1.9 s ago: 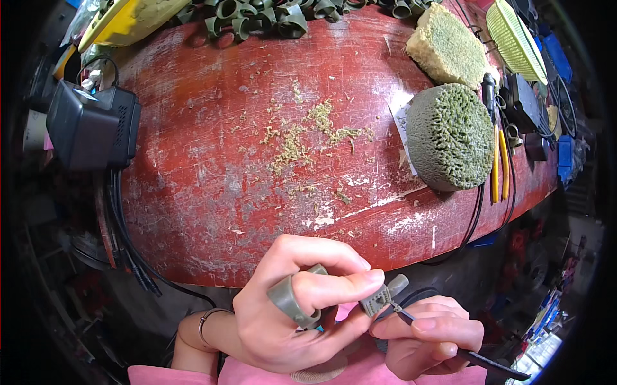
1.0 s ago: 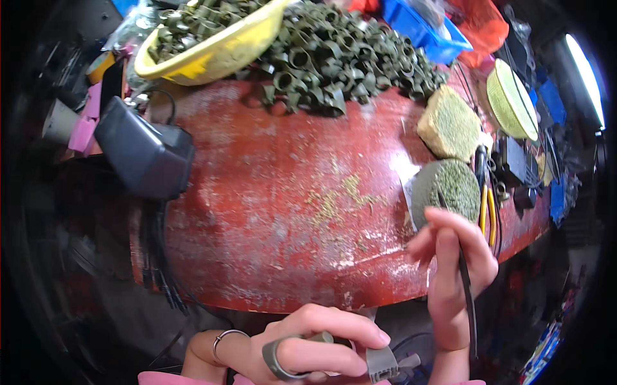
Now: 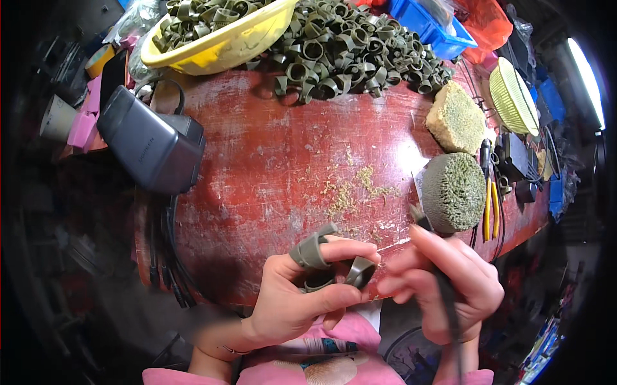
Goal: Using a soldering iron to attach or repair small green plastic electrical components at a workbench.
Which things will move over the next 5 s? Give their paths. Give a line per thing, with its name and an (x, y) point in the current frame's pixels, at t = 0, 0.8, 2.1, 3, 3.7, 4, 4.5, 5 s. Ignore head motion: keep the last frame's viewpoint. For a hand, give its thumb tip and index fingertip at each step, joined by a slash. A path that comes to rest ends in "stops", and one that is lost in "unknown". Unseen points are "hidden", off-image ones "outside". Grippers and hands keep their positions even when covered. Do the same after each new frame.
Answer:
flat dark metal scraping blade: (447, 294) (466, 313) (480, 310) (434, 310) (444, 296) (445, 294) (436, 191) (353, 156)
green plastic ring with stem: (314, 249) (345, 263) (358, 267) (364, 276) (371, 280) (369, 278) (323, 232) (272, 227)
green plastic ring: (300, 256) (330, 269) (338, 272) (342, 289) (332, 291) (329, 291) (294, 246) (254, 242)
green plastic ring with stem: (361, 272) (388, 286) (399, 293) (391, 292) (398, 298) (397, 294) (340, 253) hidden
left hand: (360, 291)/(367, 241) (388, 306)/(391, 267) (404, 318)/(401, 273) (397, 304)/(400, 265) (401, 311)/(399, 273) (394, 305)/(401, 271) (349, 275)/(350, 239) (286, 247)/(292, 248)
right hand: (398, 277)/(413, 231) (418, 315)/(421, 288) (460, 323)/(444, 293) (400, 294)/(413, 278) (423, 303)/(422, 285) (409, 299)/(419, 284) (385, 139)/(382, 130) (342, 109)/(353, 102)

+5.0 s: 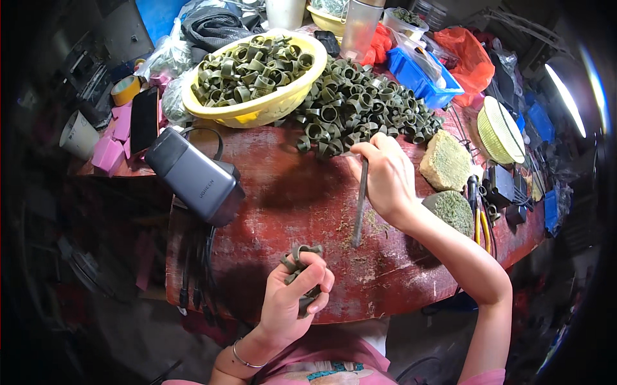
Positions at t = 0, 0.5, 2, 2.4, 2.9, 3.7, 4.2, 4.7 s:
flat dark metal scraping blade: (361, 200) (387, 244) (459, 319) (468, 320) (489, 307) (489, 231) (450, 312) (456, 318)
soldering iron: (472, 190) (472, 190) (472, 190) (472, 190) (472, 190) (498, 181) (454, 278) (454, 288)
green plastic ring with stem: (303, 252) (309, 253) (386, 284) (369, 274) (376, 271) (369, 260) stops
green plastic ring: (288, 264) (297, 264) (349, 294) (344, 284) (353, 282) (350, 273) stops
green plastic ring with stem: hidden hidden (374, 308) (366, 298) (376, 295) (368, 282) stops
green plastic ring: hidden (365, 215) (397, 305) (394, 299) (402, 298) (387, 282) stops
left hand: (313, 267)/(318, 268) (330, 268)/(330, 250) (403, 320)/(395, 291) (392, 317)/(396, 281) (399, 315)/(404, 282) (387, 291)/(382, 263) (393, 295)/(387, 267) (390, 294)/(382, 265)
right hand: (352, 162)/(361, 157) (378, 215)/(375, 207) (419, 317)/(417, 306) (418, 331)/(427, 313) (468, 290)/(456, 279) (492, 198)/(498, 188) (439, 289)/(459, 289) (437, 302)/(455, 297)

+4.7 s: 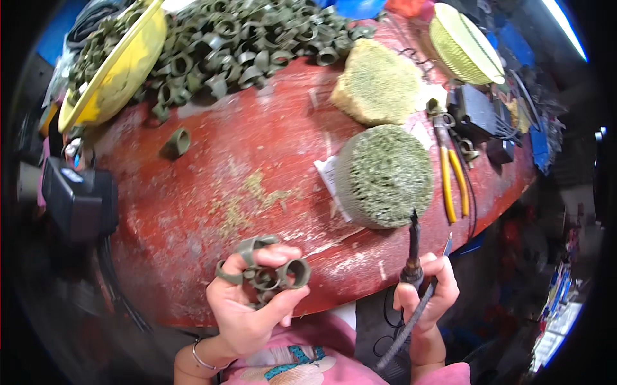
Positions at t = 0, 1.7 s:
flat dark metal scraping blade: (418, 310) (375, 330)
soldering iron: (412, 269) (346, 296)
right hand: (388, 288)/(416, 276) (336, 316)/(371, 302)

